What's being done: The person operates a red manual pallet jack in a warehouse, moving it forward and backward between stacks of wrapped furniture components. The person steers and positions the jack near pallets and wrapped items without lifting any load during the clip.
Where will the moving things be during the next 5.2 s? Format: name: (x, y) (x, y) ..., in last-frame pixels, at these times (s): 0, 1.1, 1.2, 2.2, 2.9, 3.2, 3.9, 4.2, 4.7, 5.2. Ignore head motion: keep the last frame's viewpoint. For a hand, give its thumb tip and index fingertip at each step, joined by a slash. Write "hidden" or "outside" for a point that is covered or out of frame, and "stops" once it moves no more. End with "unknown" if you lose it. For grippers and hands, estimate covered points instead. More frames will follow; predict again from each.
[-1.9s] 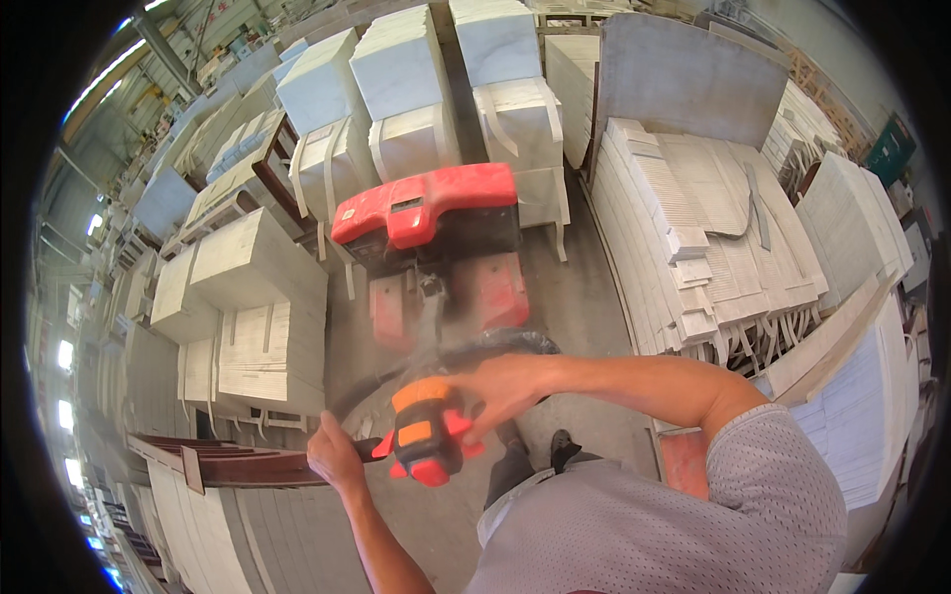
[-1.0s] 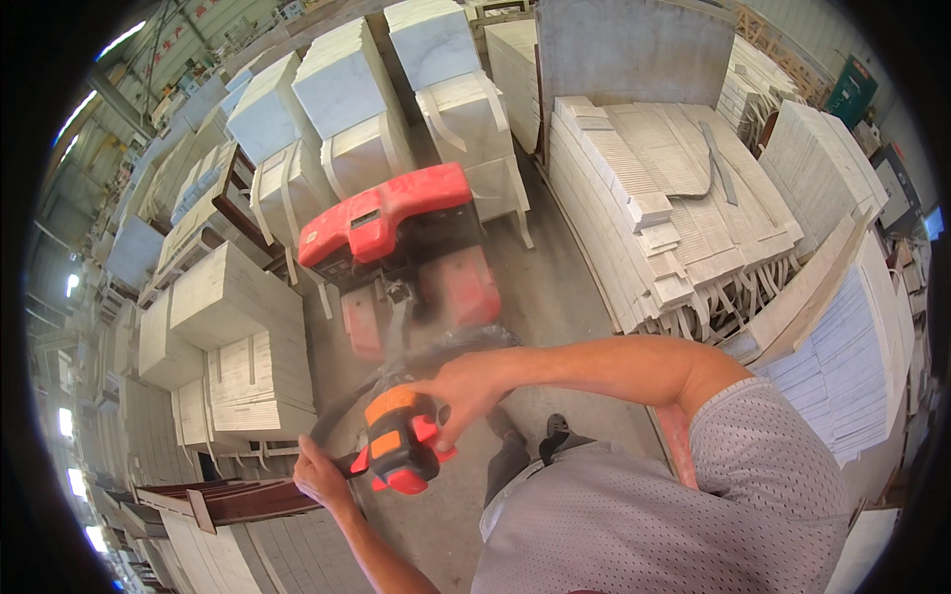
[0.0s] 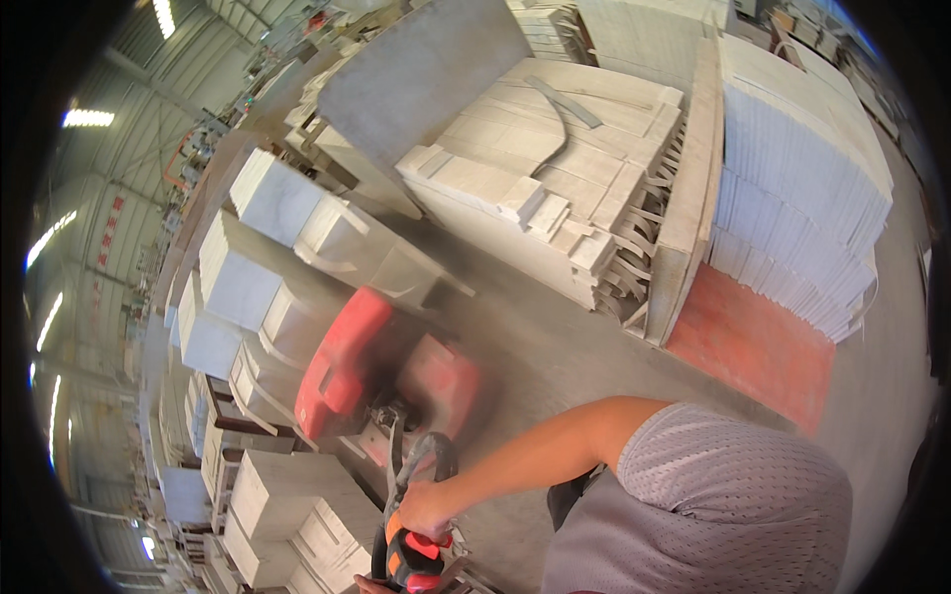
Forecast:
red pallet jack: (380, 398) outside outside outside hidden hidden hidden hidden hidden hidden
left hand: (364, 575)/(371, 575) outside outside outside unknown
right hand: (449, 539)/(429, 525) (550, 575)/(491, 558) (560, 579)/(499, 562) outside unknown

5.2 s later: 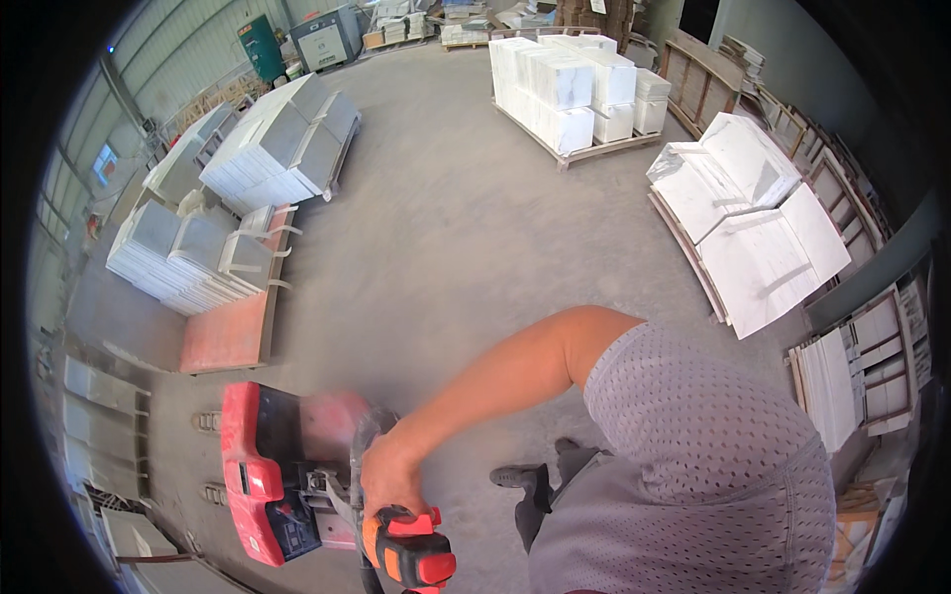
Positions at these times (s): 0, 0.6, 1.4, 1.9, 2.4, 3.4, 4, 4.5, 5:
red pallet jack: (302, 475) (518, 531) outside outside outside hidden hidden hidden hidden
left hand: (392, 587)/outside outside outside outside outside unknown
right hand: (432, 515)/(387, 519) (643, 522)/(590, 533) (784, 555)/(757, 570) (809, 569)/(790, 579) (822, 589)/outside unknown

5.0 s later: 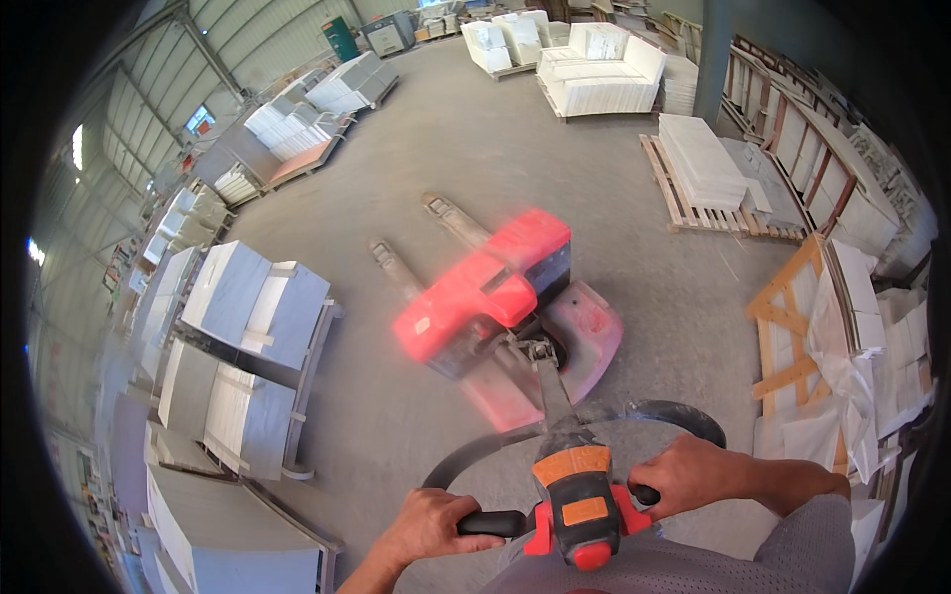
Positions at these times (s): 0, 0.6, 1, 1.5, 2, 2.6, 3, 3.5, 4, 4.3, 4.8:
red pallet jack: (510, 319) (598, 526) (585, 575) (651, 545) (719, 493) (668, 438) (602, 404) (514, 362) (400, 309) (348, 280) (332, 238)
left hand: (501, 540)/(467, 521) outside outside outside (756, 576)/(734, 576) (772, 518)/(746, 522) (745, 502)/(715, 504) (572, 520)/(577, 529) (388, 473)/(407, 483) (300, 422)/(314, 430) (236, 372)/(245, 371)
right hand: (638, 516)/(648, 488) outside outside (748, 587)/(759, 570) (804, 472)/(807, 451) (791, 407)/(780, 378) (753, 383)/(747, 360) (643, 394)/(653, 369) (480, 388)/(516, 364) (370, 351)/(412, 342) (283, 302)/(317, 322)

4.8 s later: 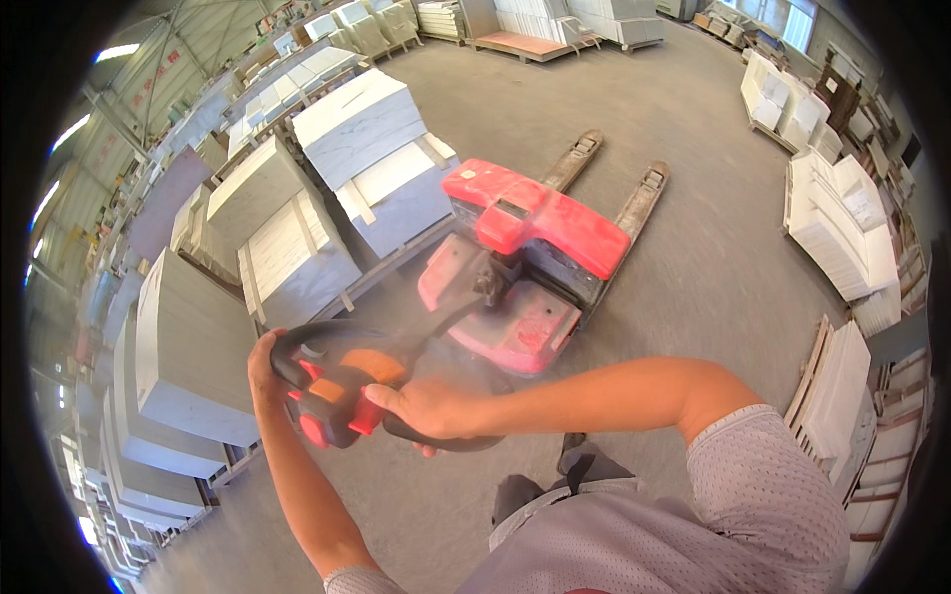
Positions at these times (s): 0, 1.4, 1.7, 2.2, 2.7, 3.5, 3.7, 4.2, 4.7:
red pallet jack: (517, 260) (580, 114) (606, 89) (611, 48) (595, 30) (592, 25) (588, 20) (590, 17) (600, 19)
left hand: (267, 333)/(283, 328) (395, 114)/(405, 120) (453, 99)/(461, 108) (552, 62)/(550, 73) (552, 31)/(551, 42) (506, 17)/(508, 22) (506, 14)/(508, 18) (510, 5)/(512, 9) outside/(522, 2)
right hand: (371, 386)/(410, 434) (486, 114)/(503, 152) (558, 103)/(574, 120) (627, 69)/(637, 83) (610, 34)/(619, 47) (562, 10)/(572, 24) (556, 7)/(565, 20) outside/(548, 1) outside/(548, 4)

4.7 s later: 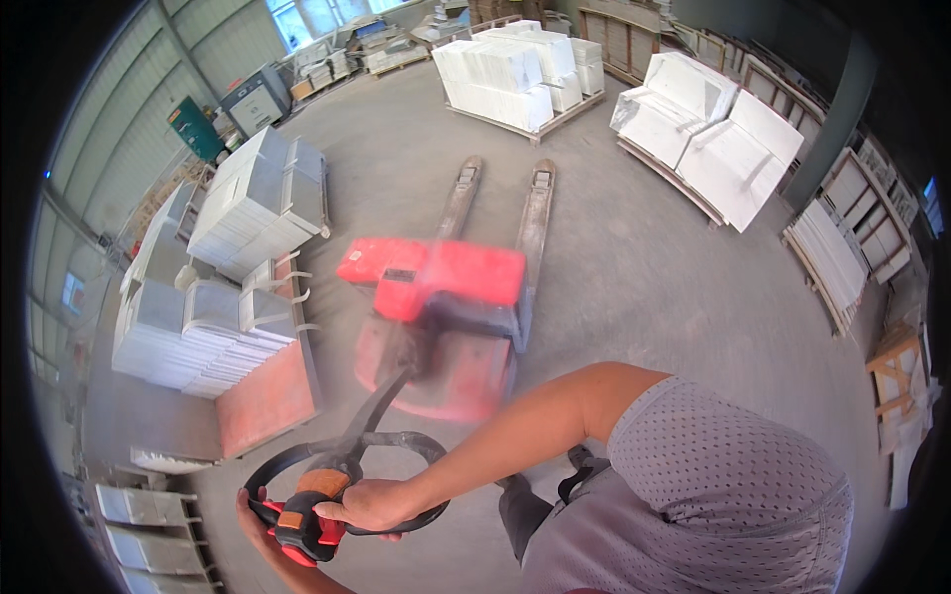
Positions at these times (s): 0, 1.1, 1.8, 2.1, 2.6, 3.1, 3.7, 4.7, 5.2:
red pallet jack: (435, 316) (427, 179) (448, 117) (468, 96) (492, 63) (503, 49) (519, 42) stops
left hand: (241, 493)/(254, 491) (247, 249)/(253, 252) (337, 133)/(340, 133) (375, 117)/(375, 116) (438, 92)/(439, 93) (483, 78)/(474, 87) (489, 71)/(482, 78) stops
right hand: (317, 503)/(371, 527) (280, 239)/(298, 278) (353, 134)/(360, 163) (400, 121)/(414, 138) (485, 95)/(497, 108) (528, 76)/(534, 84) (530, 63)/(533, 72) stops

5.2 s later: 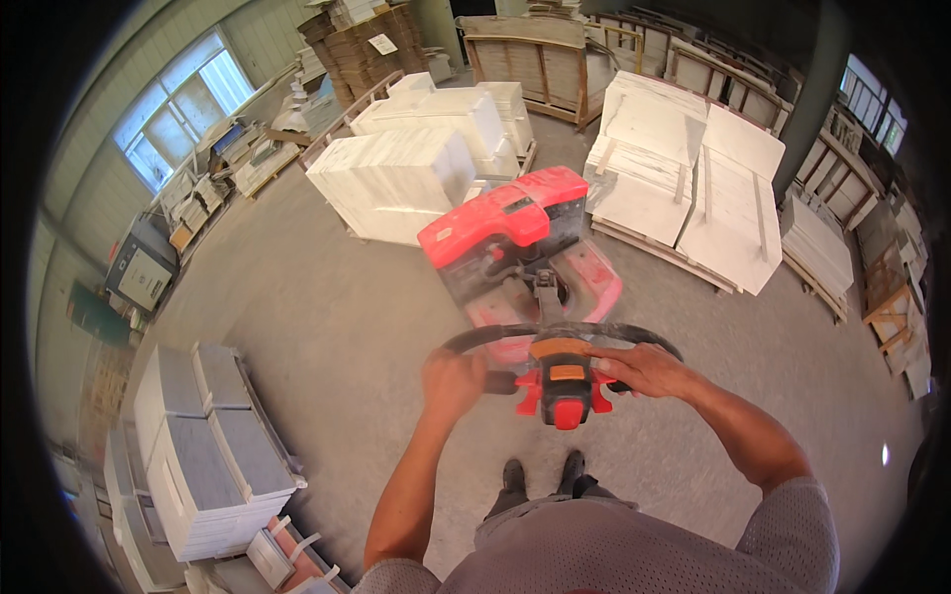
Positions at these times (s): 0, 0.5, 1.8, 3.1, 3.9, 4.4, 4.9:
red pallet jack: (520, 252) (514, 255) (468, 270) (370, 400) (349, 435) (353, 445) (359, 445)
pallet of upright white stone tiles: (421, 156) (421, 156) (370, 185) (291, 276) (272, 307) stops
left hand: (479, 354)/(469, 370) (482, 357)/(472, 374) (388, 332)/(381, 346) (253, 373)/(260, 382) (231, 401)/(236, 410) (227, 408)/(233, 416) (229, 403)/(235, 407)
right hand: (601, 365)/(589, 352) (609, 411)/(611, 382) (470, 435)/(503, 412) (271, 492)/(298, 491) (244, 505)/(270, 508) (241, 519)/(277, 496) (240, 518)/(274, 494)

